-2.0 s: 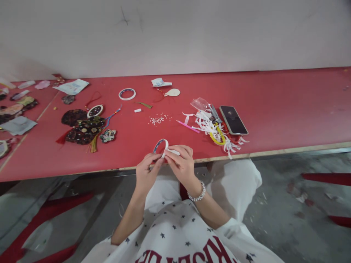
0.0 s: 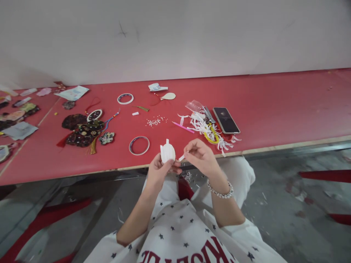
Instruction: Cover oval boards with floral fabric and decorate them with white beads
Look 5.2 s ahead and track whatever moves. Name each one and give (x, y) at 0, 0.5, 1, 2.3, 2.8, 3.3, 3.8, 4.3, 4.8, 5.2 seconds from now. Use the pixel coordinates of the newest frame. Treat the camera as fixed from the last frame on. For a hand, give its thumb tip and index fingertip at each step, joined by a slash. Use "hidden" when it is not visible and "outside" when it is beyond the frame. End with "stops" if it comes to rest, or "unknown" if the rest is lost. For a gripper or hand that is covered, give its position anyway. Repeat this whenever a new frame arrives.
oval board with floral fabric front and white back: (168, 153) (169, 157) (169, 157) (169, 156) (170, 157) (172, 161) (173, 167) (174, 178) (167, 201) (174, 212)
left hand: (174, 159)/(171, 157) (177, 163)/(173, 157) (177, 162)/(173, 158) (179, 161)/(174, 156) (179, 162)/(174, 157) (179, 167)/(176, 161) (179, 173)/(178, 165) (173, 180)/(180, 174) (168, 197)/(171, 189) (172, 203)/(172, 197)
right hand: (185, 153)/(189, 152) (179, 158)/(179, 155) (179, 158)/(177, 155) (179, 156)/(176, 153) (179, 157)/(176, 154) (179, 160)/(175, 149) (179, 166)/(183, 166) (178, 167)/(186, 173) (171, 187)/(177, 188) (178, 210)/(176, 203)

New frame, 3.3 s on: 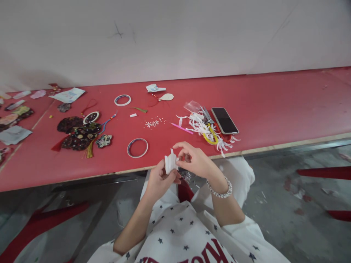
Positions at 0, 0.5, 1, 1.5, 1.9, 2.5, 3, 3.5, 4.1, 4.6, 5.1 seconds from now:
oval board with floral fabric front and white back: (171, 164) (172, 170) (173, 179) (167, 200) (173, 209) (188, 218) (190, 218) (189, 212) (188, 215) (189, 222) (191, 226)
left hand: (178, 169)/(175, 163) (179, 176)/(177, 168) (172, 184)/(180, 177) (168, 203)/(171, 193) (171, 209)/(171, 202) (189, 213)/(190, 217) (191, 211)/(191, 207) (191, 212)/(191, 208) (191, 211)/(192, 207) (192, 218)/(196, 212) (195, 225)/(196, 204)
right hand: (178, 163)/(174, 151) (178, 169)/(183, 168) (177, 171)/(185, 176) (170, 192)/(177, 193) (178, 216)/(175, 209) (205, 213)/(201, 213) (212, 218)/(206, 221) (208, 211)/(197, 213) (207, 212)/(198, 215) (208, 216)/(208, 223) (205, 216)/(206, 224)

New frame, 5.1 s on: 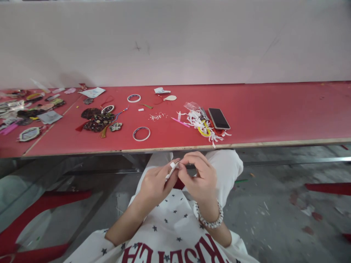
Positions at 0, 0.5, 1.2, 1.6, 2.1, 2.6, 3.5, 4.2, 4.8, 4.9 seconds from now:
oval board with floral fabric front and white back: (172, 170) (172, 172) (170, 169) (171, 168) (168, 167) (176, 177) (166, 165) (162, 154) (159, 150) (160, 150)
left hand: (175, 171)/(179, 161) (173, 170)/(178, 177) (174, 169)/(177, 174) (174, 168)/(178, 171) (170, 167)/(174, 165) (179, 179)/(183, 179) (169, 165)/(173, 165) (163, 150)/(169, 157) (159, 145)/(163, 150) (160, 147)/(166, 151)
right hand: (183, 164)/(181, 165) (186, 166)/(186, 168) (182, 163)/(179, 164) (182, 163)/(181, 165) (182, 162)/(182, 163) (186, 173)/(186, 177) (177, 159)/(176, 162) (180, 150)/(179, 153) (189, 149)/(188, 148) (188, 149)/(184, 149)

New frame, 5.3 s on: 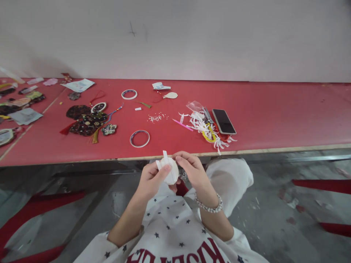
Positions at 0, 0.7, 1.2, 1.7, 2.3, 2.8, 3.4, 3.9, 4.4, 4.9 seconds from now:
oval board with floral fabric front and white back: (169, 170) (167, 162) (165, 158) (163, 155) (163, 155) (169, 154) (170, 153) (169, 152) (173, 155) (174, 156)
left hand: (170, 165)/(175, 174) (167, 156)/(173, 165) (165, 158)/(170, 160) (163, 154)/(168, 158) (166, 156)/(168, 156) (171, 157)/(173, 157) (172, 156)/(174, 156) (170, 152)/(171, 156) (176, 152)/(176, 159) (175, 152)/(174, 164)
right hand: (177, 156)/(173, 161) (182, 150)/(175, 154) (178, 157)/(177, 153) (179, 157)/(172, 148) (174, 151)/(175, 148) (180, 149)/(180, 147) (182, 149)/(181, 144) (183, 154)/(177, 147) (181, 152)/(182, 157) (183, 150)/(180, 149)

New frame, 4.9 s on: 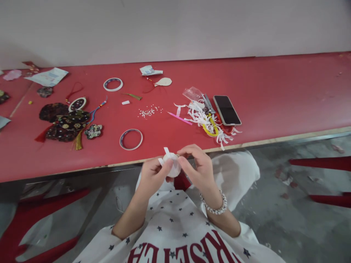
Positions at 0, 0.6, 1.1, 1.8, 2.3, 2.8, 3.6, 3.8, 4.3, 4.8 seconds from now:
oval board with floral fabric front and white back: (172, 164) (174, 169) (170, 169) (171, 172) (169, 171) stops
left hand: (172, 159)/(172, 172) (174, 167)/(176, 180) (174, 169)/(179, 170) (176, 170)/(171, 185) (174, 167)/(169, 183) (173, 167)/(170, 181) (172, 170)/(176, 161) (173, 170)/(177, 163) (175, 169)/(178, 167) (173, 170)/(175, 175)
right hand: (181, 157)/(178, 156) (183, 158)/(180, 156) (182, 162)/(179, 164) (178, 164)/(174, 163) (178, 160)/(171, 161) (177, 160)/(172, 159) (179, 164)/(176, 168) (179, 165)/(177, 169) (183, 165)/(181, 169) (177, 164)/(176, 166)

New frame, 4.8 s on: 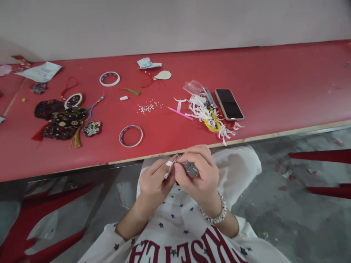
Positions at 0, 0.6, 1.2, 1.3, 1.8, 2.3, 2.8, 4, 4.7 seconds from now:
oval board with floral fabric front and white back: (171, 166) (168, 164) (150, 158) (155, 158) (168, 160) (168, 162) (162, 150) stops
left hand: (174, 167)/(177, 172) (171, 162)/(175, 160) (152, 156)/(156, 165) (156, 156)/(161, 164) (167, 157)/(174, 168) (173, 162)/(178, 163) (159, 155)/(167, 142) (164, 155)/(173, 144) (161, 154)/(170, 144)
right hand: (179, 162)/(178, 164) (186, 158)/(185, 162) (196, 156)/(196, 160) (196, 155)/(195, 156) (191, 152)/(185, 149) (181, 157)/(176, 145) (177, 163)/(176, 160) (176, 163)/(187, 162) (177, 161)/(175, 163)

